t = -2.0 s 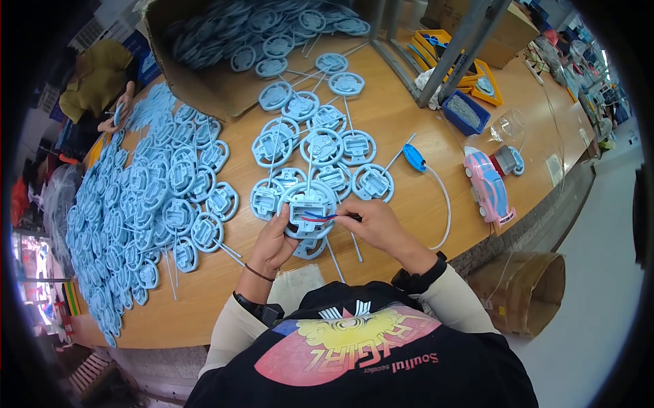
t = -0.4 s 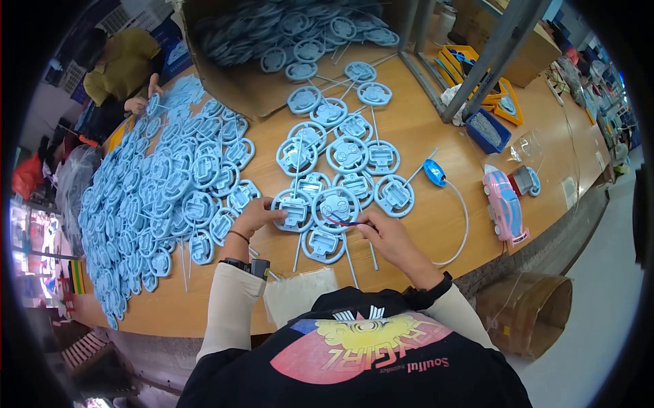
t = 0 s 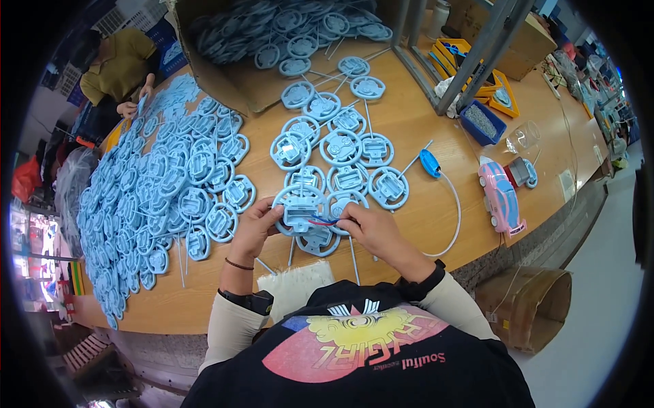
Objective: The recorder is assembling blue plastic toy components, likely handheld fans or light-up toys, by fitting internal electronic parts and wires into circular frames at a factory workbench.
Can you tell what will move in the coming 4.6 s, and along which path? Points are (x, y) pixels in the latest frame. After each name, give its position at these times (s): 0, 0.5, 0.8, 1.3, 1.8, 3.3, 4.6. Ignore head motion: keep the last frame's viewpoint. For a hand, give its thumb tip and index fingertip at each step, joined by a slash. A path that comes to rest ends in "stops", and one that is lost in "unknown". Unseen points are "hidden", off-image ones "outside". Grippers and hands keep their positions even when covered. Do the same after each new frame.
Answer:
red and blue test wires: (325, 221) (333, 222) (330, 223) (336, 221) (343, 218) (340, 219) (362, 209)
light blue toy steering wheel: (300, 210) (327, 211) (324, 212) (241, 184) hidden hidden hidden
light blue toy steering wheel: (290, 150) (290, 150) (290, 150) (290, 150) (289, 153) (335, 209) hidden
light blue toy steering wheel: (346, 209) (346, 209) (346, 209) (346, 209) (346, 209) hidden (338, 190)
left hand: (281, 207)/(286, 201) (302, 206)/(311, 203) (299, 201)/(317, 203) (215, 178)/(230, 173) (282, 137)/(274, 136) (307, 198)/(325, 200) (315, 197)/(330, 180)
right hand: (341, 224)/(348, 219) (352, 225)/(358, 221) (348, 226)/(353, 221) (348, 225)/(354, 221) (361, 222)/(366, 218) (355, 222)/(361, 219) (381, 216)/(387, 216)

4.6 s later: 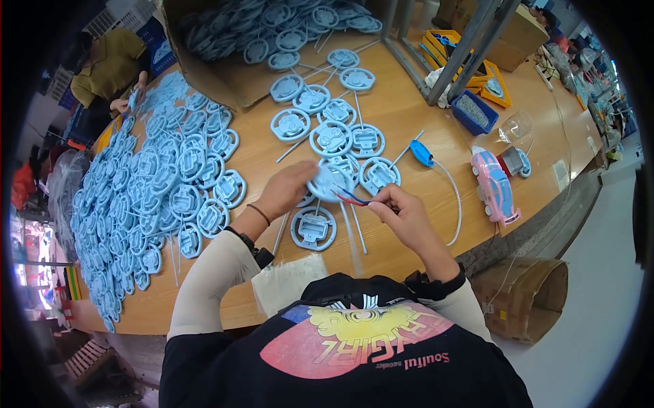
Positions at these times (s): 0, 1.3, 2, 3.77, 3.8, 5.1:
red and blue test wires: (354, 200) (337, 207) (347, 202) (334, 207) (335, 207) (334, 232)
light blue toy steering wheel: (329, 181) (330, 198) hidden hidden hidden hidden
light blue toy steering wheel: (299, 192) (299, 192) (299, 192) (326, 196) (327, 196) hidden
left hand: (306, 190)/(321, 172) (305, 189)/(323, 188) (208, 159)/(218, 152) (305, 200)/(309, 189) (306, 200)/(310, 189) (270, 194)/(267, 193)
right hand: (373, 206)/(380, 206) (354, 210)/(362, 210) (364, 206)/(370, 207) (351, 209)/(358, 207) (351, 209)/(358, 207) (348, 229)/(355, 228)

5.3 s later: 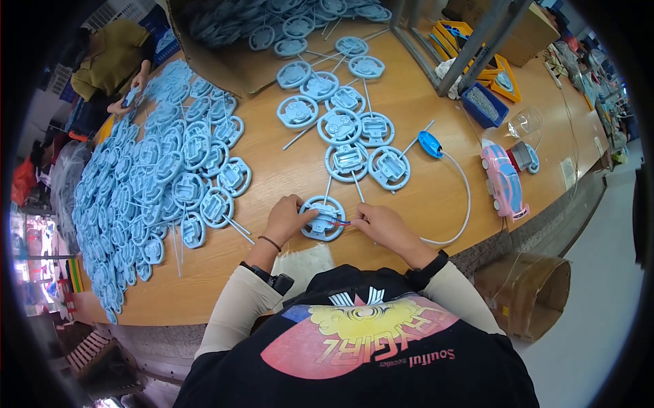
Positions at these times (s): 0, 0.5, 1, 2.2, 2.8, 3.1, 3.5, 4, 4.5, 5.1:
red and blue test wires: (340, 221) (332, 227) (320, 227) (324, 224) (362, 194) (369, 195) (368, 196) (349, 211) (353, 209) (355, 211)
light blue toy steering wheel: (322, 218) (327, 228) (305, 220) (320, 215) hidden hidden hidden hidden hidden hidden
light blue toy steering wheel: (346, 161) (346, 161) (346, 161) (346, 161) (349, 167) (341, 188) (306, 236) (304, 214) (342, 201) (346, 203)
left hand: (314, 213)/(300, 207) (310, 221)/(308, 219) (289, 222)/(293, 206) (291, 202)/(309, 201) (337, 169)/(340, 148) (345, 199)/(341, 170) (324, 231)/(310, 214) (299, 204)/(303, 205) (320, 197)/(327, 195) (324, 198)/(332, 196)
right hand: (355, 223)/(362, 221) (346, 228)/(351, 225) (336, 226)/(342, 222) (340, 223)/(346, 219) (377, 198)/(382, 200) (382, 200)/(386, 202) (384, 201)/(389, 206) (362, 211)/(370, 209) (369, 208)/(376, 207) (370, 210)/(377, 207)

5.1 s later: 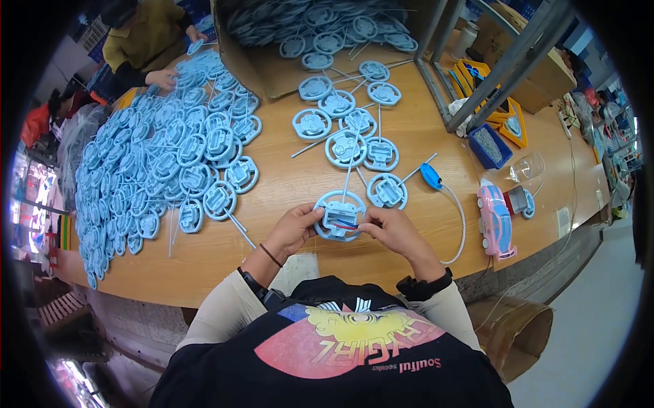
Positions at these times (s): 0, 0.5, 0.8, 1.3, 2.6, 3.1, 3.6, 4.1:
red and blue test wires: (347, 226) (339, 234) (332, 236) (345, 236) (342, 242) stops
light blue toy steering wheel: (340, 216) (334, 227) (328, 229) hidden hidden hidden hidden hidden
left hand: (320, 208)/(329, 208) (316, 213)/(331, 218) (307, 213)/(323, 219) (145, 109)/(163, 107) (108, 25)/(137, 4) outside (116, 15)/outside (111, 68)/(146, 41)
right hand: (362, 227)/(369, 226) (356, 234)/(362, 234) (346, 238)/(352, 237) (356, 240)/(362, 240) (350, 250)/(351, 256) (349, 244)/(355, 245) (345, 251)/(351, 252) (352, 245)/(357, 246)

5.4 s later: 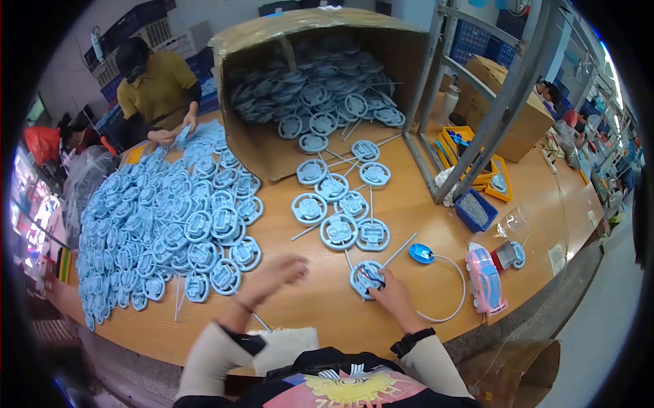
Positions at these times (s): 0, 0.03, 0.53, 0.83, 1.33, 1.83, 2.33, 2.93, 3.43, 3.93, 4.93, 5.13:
red and blue test wires: (372, 278) (368, 280) (356, 290) (335, 297) (335, 299) (336, 302) (328, 302) (333, 301) (341, 299) (334, 287) (342, 290) (338, 291)
light blue toy steering wheel: (368, 278) (365, 282) (340, 298) (311, 296) (319, 286) (326, 291) (324, 292) (265, 257) hidden hidden hidden hidden
light blue toy steering wheel: (309, 208) (309, 208) (309, 208) (309, 208) (309, 208) (309, 208) (309, 208) (309, 208) (306, 207) (312, 261) (335, 280) (333, 279)
left hand: (281, 254)/(290, 255) (299, 264)/(306, 267) (332, 288)/(341, 287) (305, 284)/(312, 276) (306, 284)/(314, 281) (309, 287)/(318, 284) (302, 287)/(314, 287) (243, 252)/(255, 249) (309, 223)/(314, 207) (297, 253)/(304, 252) (316, 272)/(323, 268) (313, 273)/(321, 269)
right hand: (372, 289)/(382, 270) (369, 291)/(379, 273) (358, 307)/(362, 290) (354, 300)/(354, 297) (351, 301)/(355, 298) (351, 302)/(356, 298) (343, 304)/(348, 300) (346, 304)/(351, 302) (355, 304)/(359, 302) (348, 293)/(353, 292) (356, 295)/(362, 293) (353, 296)/(358, 295)

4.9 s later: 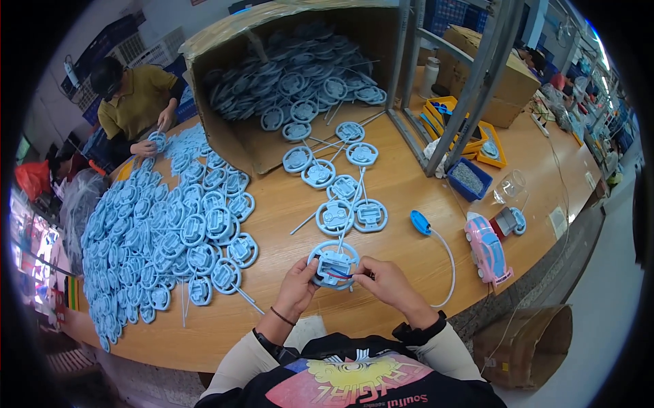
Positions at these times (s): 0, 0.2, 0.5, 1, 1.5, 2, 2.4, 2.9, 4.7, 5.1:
red and blue test wires: (341, 274) (338, 275) (334, 280) (339, 273) (362, 275) (342, 266) (356, 270) (353, 269) (343, 279) (335, 287)
light blue toy steering wheel: (333, 264) (331, 264) (328, 270) (261, 227) (308, 212) hidden hidden hidden hidden hidden
light blue toy steering wheel: (334, 217) (334, 217) (334, 217) (334, 217) (334, 217) (334, 217) (334, 220) (308, 242) (341, 274) (332, 281)
left hand: (314, 259)/(321, 255) (311, 260)/(319, 256) (309, 263)/(324, 263) (239, 232)/(254, 223) (297, 221)/(305, 216) (225, 208)/(229, 195) (319, 237)/(330, 221) (297, 243)/(298, 240) (319, 264)/(331, 262) (311, 271)/(328, 271)
right hand: (356, 277)/(362, 275) (353, 279)/(358, 277) (350, 282)/(353, 280) (352, 277)/(356, 276) (363, 276)/(366, 277) (356, 270)/(361, 270) (367, 274)/(372, 274) (368, 275)/(372, 275) (361, 281)/(366, 278) (350, 290)/(353, 287)

